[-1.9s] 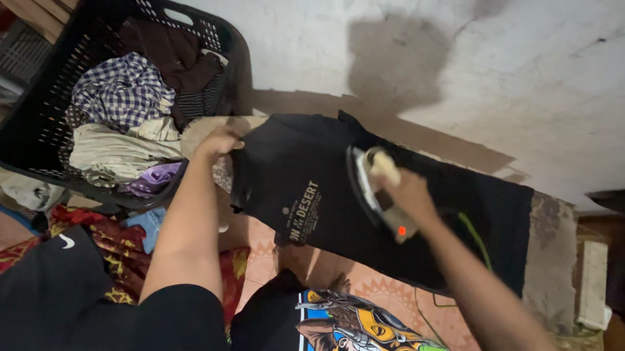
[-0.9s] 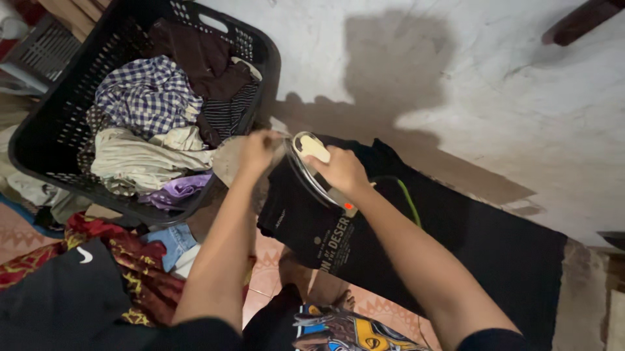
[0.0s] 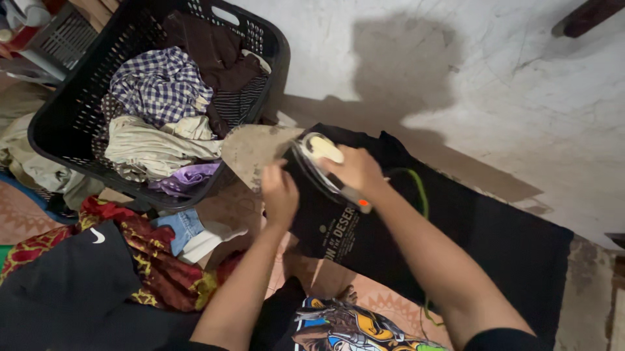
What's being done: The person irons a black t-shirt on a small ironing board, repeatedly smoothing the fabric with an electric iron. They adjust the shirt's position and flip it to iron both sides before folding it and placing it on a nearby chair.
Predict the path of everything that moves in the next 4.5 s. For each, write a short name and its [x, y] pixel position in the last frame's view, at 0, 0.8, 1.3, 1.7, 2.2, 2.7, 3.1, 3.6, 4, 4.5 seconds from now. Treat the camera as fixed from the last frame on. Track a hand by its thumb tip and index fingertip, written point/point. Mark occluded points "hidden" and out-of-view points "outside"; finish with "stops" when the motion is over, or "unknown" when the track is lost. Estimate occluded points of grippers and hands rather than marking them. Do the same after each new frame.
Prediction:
black printed t-shirt: [425, 229] [449, 233] [449, 233] [449, 233] [449, 233] [449, 233] [446, 234] [412, 223] [368, 208] [350, 43]
cream electric iron: [330, 172] [502, 226] [569, 300] outside outside outside outside stops
left hand: [288, 173]/[287, 162] [377, 226]/[374, 198] [395, 238]/[395, 208] [434, 258]/[444, 231] [451, 266]/[459, 239] [451, 264]/[458, 238] [422, 227]/[425, 203] [295, 160]/[274, 150] [304, 101]/[288, 97] outside
right hand: [321, 162]/[336, 160] [456, 203]/[469, 201] [467, 275]/[476, 269] [552, 239]/[563, 254] [621, 278]/[624, 278] [583, 301]/[597, 304] [527, 289]/[547, 297] [506, 245]/[518, 250] [430, 200]/[419, 184] [429, 82]/[429, 74]

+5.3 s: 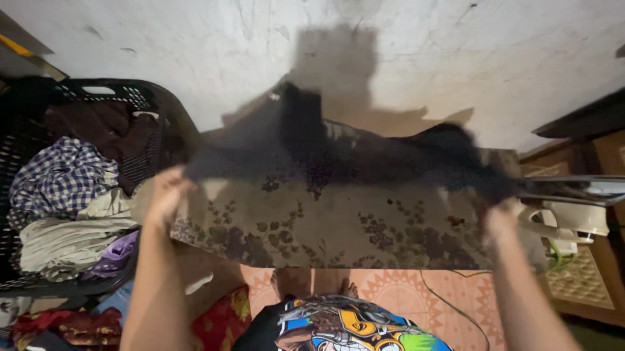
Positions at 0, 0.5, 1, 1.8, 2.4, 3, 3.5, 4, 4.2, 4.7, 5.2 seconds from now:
black printed t-shirt: [337, 151] [330, 189] [328, 188] [325, 196] [330, 200] [333, 199] [334, 187] [325, 190] [322, 189] [330, 190] [329, 197]
left hand: [195, 179]/[197, 166] [220, 226]/[223, 216] [233, 239]/[236, 226] [185, 210]/[176, 217] [285, 248]/[294, 241] [344, 234]/[347, 208] [347, 231]/[350, 204] [384, 252]/[398, 226] [403, 263]/[421, 240] [411, 276]/[430, 252] [414, 269]/[432, 244]
right hand: [479, 195]/[492, 180] [452, 213]/[462, 202] [426, 215]/[440, 199] [471, 227]/[490, 222] [468, 232]/[484, 229] [428, 182]/[438, 165] [448, 142]/[455, 125] [453, 125]/[457, 124] [447, 130]/[457, 120] [458, 204]/[470, 204] [451, 218]/[465, 218]

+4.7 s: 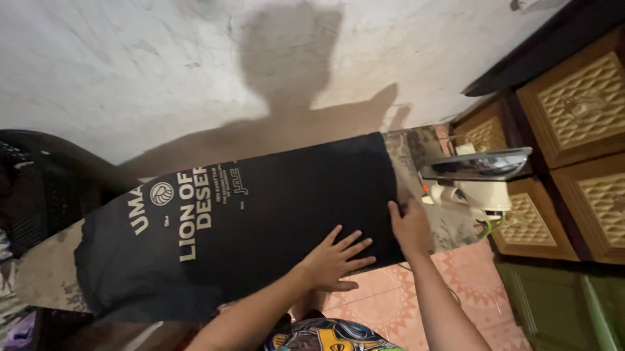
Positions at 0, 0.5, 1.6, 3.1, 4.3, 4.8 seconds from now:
black printed t-shirt: [249, 222] [252, 227] [236, 228] [236, 228] [240, 219] [242, 225]
cream electric iron: [474, 180] [474, 180] [474, 180] [359, 247] [285, 272] [206, 290]
left hand: [358, 287]/[373, 258] [360, 279]/[373, 249] [344, 284]/[344, 253] [277, 288]/[262, 260] [201, 300]/[195, 290] [196, 315]/[194, 313]
right hand: [392, 202]/[404, 199] [390, 216]/[404, 212] [375, 227]/[385, 200] [354, 240]/[375, 224] [278, 263]/[305, 242] [199, 280]/[227, 257]

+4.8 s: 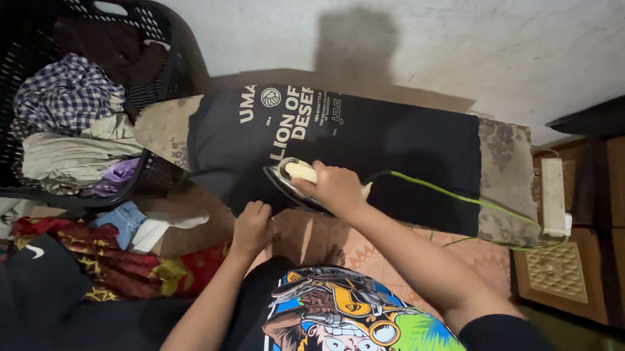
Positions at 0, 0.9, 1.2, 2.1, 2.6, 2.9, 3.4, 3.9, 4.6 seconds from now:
cream electric iron: [311, 187] [276, 174] [231, 160] [221, 138] [297, 188] [358, 177] [403, 197] [532, 213] [537, 201]
left hand: [267, 218]/[268, 216] [194, 127]/[187, 124] [185, 142]/[178, 143] [193, 173]/[196, 162] [226, 159]/[219, 145] [308, 188]/[299, 156] [338, 203]/[337, 169] [365, 225]/[378, 199] [313, 210]/[326, 197]
right hand: [294, 183]/[317, 176] [276, 156]/[282, 166] [225, 146]/[234, 151] [216, 121]/[227, 128] [304, 186]/[314, 181] [363, 171]/[380, 170] [406, 190]/[424, 191] [544, 204]/[545, 210] [509, 215]/[518, 212]

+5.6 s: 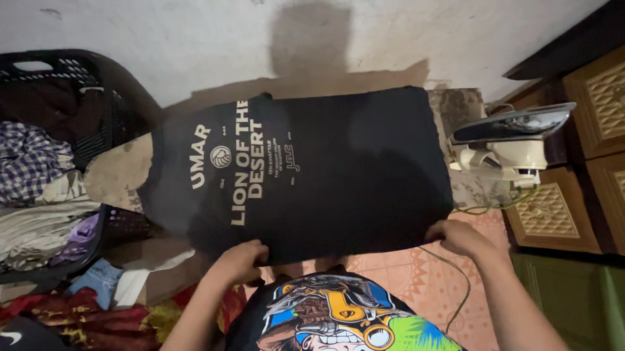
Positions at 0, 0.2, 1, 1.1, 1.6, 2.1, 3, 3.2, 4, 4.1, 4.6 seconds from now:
black printed t-shirt: [298, 175] [300, 159] [287, 162] [286, 162] [294, 166] [284, 160] stops
cream electric iron: [508, 144] [508, 144] [508, 144] [508, 144] [508, 144] [508, 144] [335, 159] [345, 132] [441, 158] [420, 165] [314, 152]
left hand: [260, 272]/[263, 258] [209, 213]/[194, 200] [134, 203]/[116, 212] [137, 212]/[120, 220] [132, 216]/[121, 221] [207, 192]/[185, 177] [261, 186]/[248, 164] [262, 186]/[249, 164] [326, 206]/[317, 173] [321, 203]/[308, 171] [279, 201]/[257, 176]
right hand: [444, 244]/[429, 234] [441, 201]/[446, 196] [427, 177]/[442, 163] [428, 179]/[444, 168] [443, 190]/[458, 187] [474, 174]/[504, 168] [330, 149]/[352, 149] [335, 113]/[357, 119] [438, 134]/[456, 153] [420, 152]/[438, 162] [305, 144]/[327, 140]

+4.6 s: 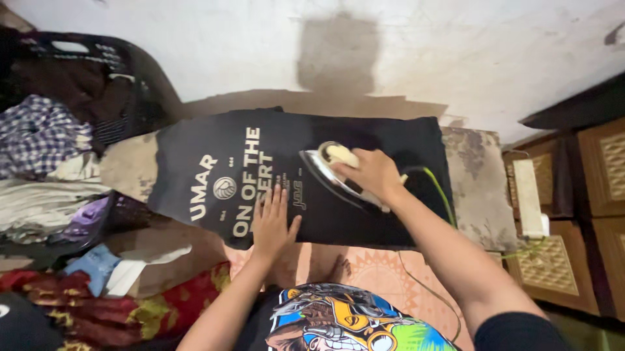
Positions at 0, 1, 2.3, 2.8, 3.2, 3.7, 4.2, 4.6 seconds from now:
black printed t-shirt: [303, 180] [322, 182] [312, 178] [312, 178] [312, 178] [312, 178] [324, 179] [322, 187]
cream electric iron: [342, 175] [231, 140] [411, 189] [487, 198] [518, 153] [527, 176] stops
left hand: [298, 217]/[282, 189] [181, 138]/[167, 135] [336, 212]/[338, 183] [337, 216]/[337, 188] [334, 216]/[335, 192] [266, 190]/[262, 177] [259, 189]/[263, 183] [248, 220]/[247, 212]
right hand: [334, 166]/[354, 166] [215, 118]/[232, 122] [413, 176]/[429, 181] [495, 175]/[504, 186] [507, 179]/[523, 166] [467, 207]/[479, 210] [444, 195]/[459, 194] [448, 230]/[470, 228]

